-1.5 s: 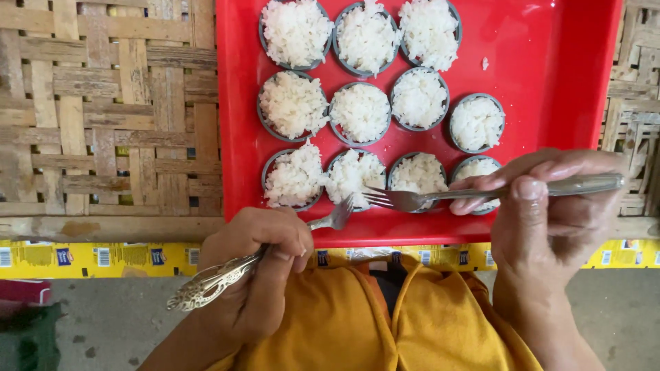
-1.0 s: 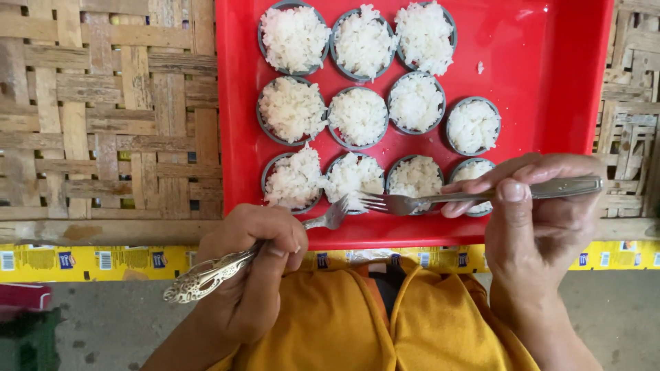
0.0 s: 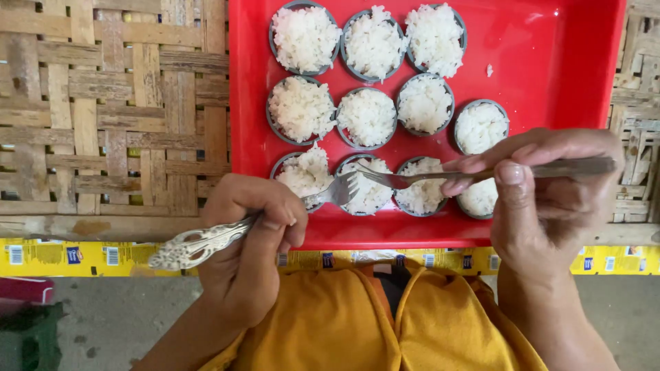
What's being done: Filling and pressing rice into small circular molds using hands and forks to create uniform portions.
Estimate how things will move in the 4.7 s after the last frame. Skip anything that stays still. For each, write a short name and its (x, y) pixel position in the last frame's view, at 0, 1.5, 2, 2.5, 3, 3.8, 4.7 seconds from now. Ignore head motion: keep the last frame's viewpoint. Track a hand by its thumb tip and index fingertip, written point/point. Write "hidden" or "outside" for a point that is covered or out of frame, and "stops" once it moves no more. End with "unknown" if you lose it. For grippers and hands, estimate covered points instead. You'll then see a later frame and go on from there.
silver fork with ornate handle: (253, 222) (184, 248) (193, 242) (176, 242) (181, 245) (170, 267) (197, 250)
plain steel fork: (483, 174) (456, 145) (428, 159) (422, 151) (417, 155) (429, 180) (448, 187)
left hand: (281, 214)/(280, 214) (218, 231)/(215, 231) (227, 230)/(221, 231) (205, 228)/(203, 227) (215, 228)/(212, 231) (207, 248)/(204, 251) (231, 233)/(229, 238)
right hand: (503, 163)/(540, 150) (477, 126)/(510, 116) (443, 143)/(470, 128) (440, 132)/(466, 121) (432, 137)/(461, 125) (440, 161)/(468, 147) (461, 163)/(494, 158)

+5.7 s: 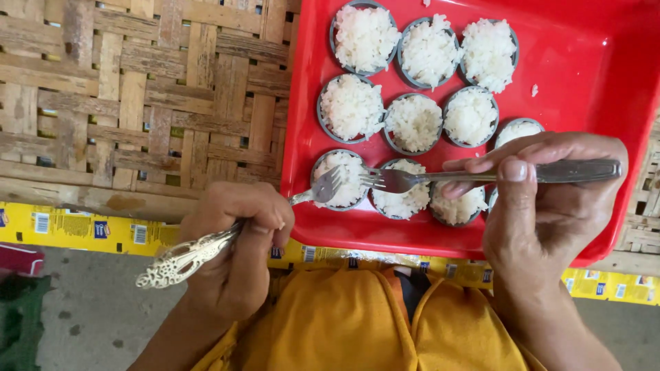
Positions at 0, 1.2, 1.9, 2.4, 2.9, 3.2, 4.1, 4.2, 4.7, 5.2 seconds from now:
silver fork with ornate handle: (239, 227) (224, 235) (223, 231) (219, 233) (233, 237) (200, 229) (234, 180) (235, 172) (249, 163) (272, 165)
plain steel fork: (489, 176) (470, 192) (447, 209) (442, 205) (479, 190) (523, 123) (528, 95) (553, 82) (536, 93) (523, 112)
left hand: (271, 216)/(271, 218) (256, 216)/(260, 222) (255, 217)/(256, 220) (255, 216)/(256, 220) (267, 224)/(272, 228) (246, 206)/(242, 212) (266, 165)/(270, 162) (266, 161)/(270, 157) (278, 148)/(285, 147) (301, 153)/(306, 154)
right hand: (514, 156)/(532, 154) (489, 176)/(514, 171) (458, 204)/(489, 189) (456, 198)/(483, 185) (501, 176)/(533, 165) (590, 107)/(619, 90) (555, 72)/(592, 52) (601, 57)/(640, 36) (562, 60)/(609, 50) (546, 76)/(597, 67)

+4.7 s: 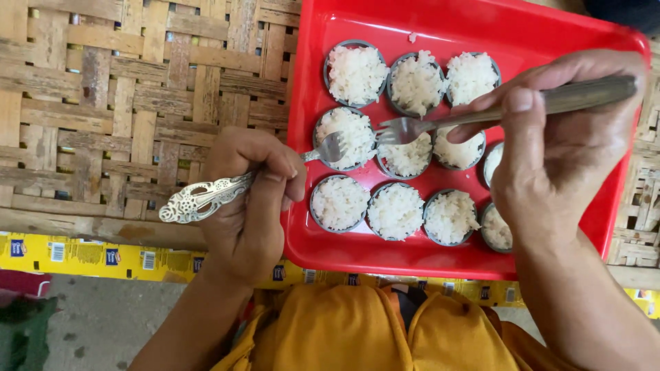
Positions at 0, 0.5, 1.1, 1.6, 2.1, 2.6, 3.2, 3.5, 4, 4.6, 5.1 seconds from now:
silver fork with ornate handle: (253, 179) (273, 181) (251, 189) (234, 179) (232, 205) (240, 202) (245, 198) (247, 222) (279, 202) (334, 181) (320, 182)
plain steel fork: (500, 113) (489, 130) (510, 128) (499, 121) (468, 111) (463, 121) (464, 133) (442, 131) (534, 139) (547, 116) (540, 117)
left hand: (278, 166)/(284, 164) (299, 170)/(303, 170) (280, 177)/(281, 174) (257, 168)/(254, 167) (261, 188)/(260, 186) (264, 188)/(267, 185) (267, 188)/(273, 187) (279, 205)/(282, 206) (308, 188)/(318, 191) (352, 182)/(370, 177) (341, 180)/(355, 178)
right hand: (519, 86)/(554, 77) (505, 99)/(543, 90) (524, 100)/(556, 96) (523, 95)/(564, 88) (492, 92)/(523, 77) (477, 107)/(510, 90) (483, 113)/(515, 98) (453, 119)/(481, 100) (572, 124)/(601, 111) (570, 99)/(615, 94) (560, 100)/(599, 89)

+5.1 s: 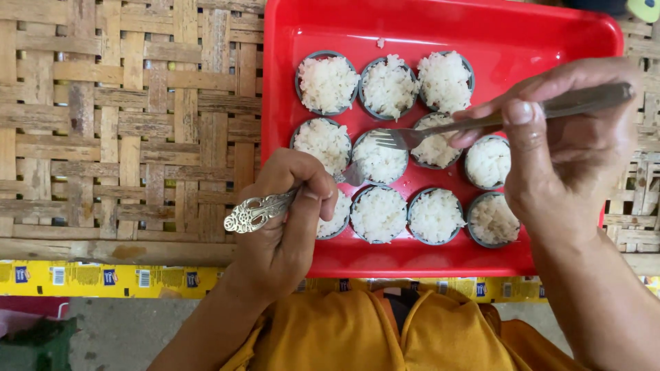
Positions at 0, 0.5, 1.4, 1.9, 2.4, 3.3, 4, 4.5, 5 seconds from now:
silver fork with ornate handle: (294, 196) (289, 196) (314, 192) (272, 173) (257, 67) (244, 98) (229, 109) (231, 101) (229, 96)
plain steel fork: (500, 118) (484, 140) (508, 169) (536, 137) (483, 35) (459, 25) (456, 21) stops
left hand: (315, 193)/(326, 190) (312, 193)/(318, 194) (336, 189)/(344, 188) (298, 165)/(301, 163) (283, 63)/(293, 58) (269, 91)/(279, 86) (253, 102)/(259, 93) (258, 92)/(263, 86) (253, 90)/(258, 84)
right hand: (516, 101)/(550, 88) (504, 122)/(531, 106) (524, 153)/(557, 146) (587, 121)/(611, 101) (499, 10)/outside outside outside outside outside

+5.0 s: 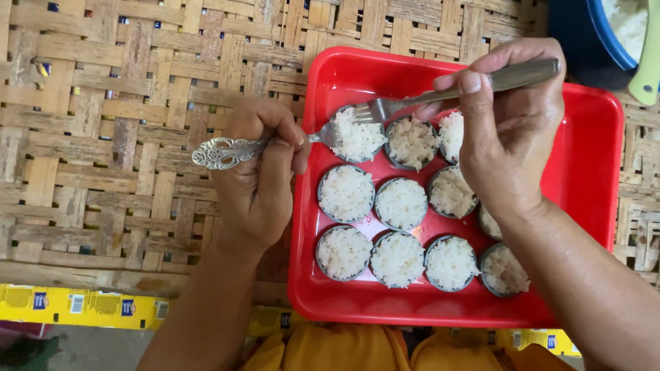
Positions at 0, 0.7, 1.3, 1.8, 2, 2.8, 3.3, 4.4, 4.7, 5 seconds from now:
silver fork with ornate handle: (268, 144) (262, 143) (216, 152) (257, 144) (251, 149) (284, 138) (294, 144) (297, 148) (294, 147) (276, 144)
plain steel fork: (456, 92) (437, 96) (448, 103) (449, 110) (438, 111) (468, 94) (469, 101) (464, 133) (469, 130) (485, 118)
left hand: (288, 141)/(294, 136) (280, 136)/(285, 134) (235, 141)/(231, 133) (278, 139)/(284, 134) (272, 146)/(280, 140) (304, 133)/(310, 130) (314, 139)/(324, 137) (314, 147)/(325, 144) (313, 144)/(324, 141) (297, 138)/(301, 134)
right hand: (465, 74)/(495, 63) (445, 82)/(471, 71) (467, 83)/(497, 69) (462, 91)/(492, 78) (454, 94)/(482, 78) (476, 76)/(501, 64) (474, 84)/(501, 69) (461, 119)/(489, 107) (470, 112)/(499, 102) (504, 98)/(534, 87)

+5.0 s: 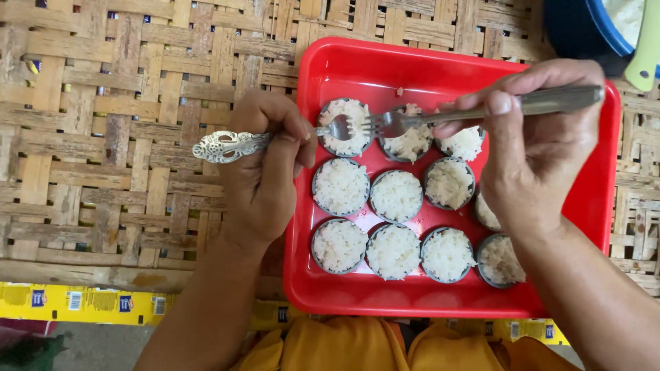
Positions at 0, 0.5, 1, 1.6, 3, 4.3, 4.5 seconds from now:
silver fork with ornate handle: (273, 138) (273, 137) (261, 135) (253, 134) (255, 131) (258, 137) (244, 140)
plain steel fork: (480, 112) (460, 116) (458, 119) (459, 119) (455, 127) (465, 96) (514, 92)
left hand: (295, 133)/(298, 128) (291, 135)/(297, 129) (280, 131)/(284, 127) (274, 131)/(276, 123) (276, 129)/(282, 123) (280, 132)/(287, 130) (264, 134)/(269, 130)
right hand: (498, 92)/(527, 81) (472, 101)/(501, 88) (468, 105)/(496, 93) (474, 106)/(503, 92) (471, 112)/(497, 98) (476, 84)/(504, 72) (530, 77)/(561, 69)

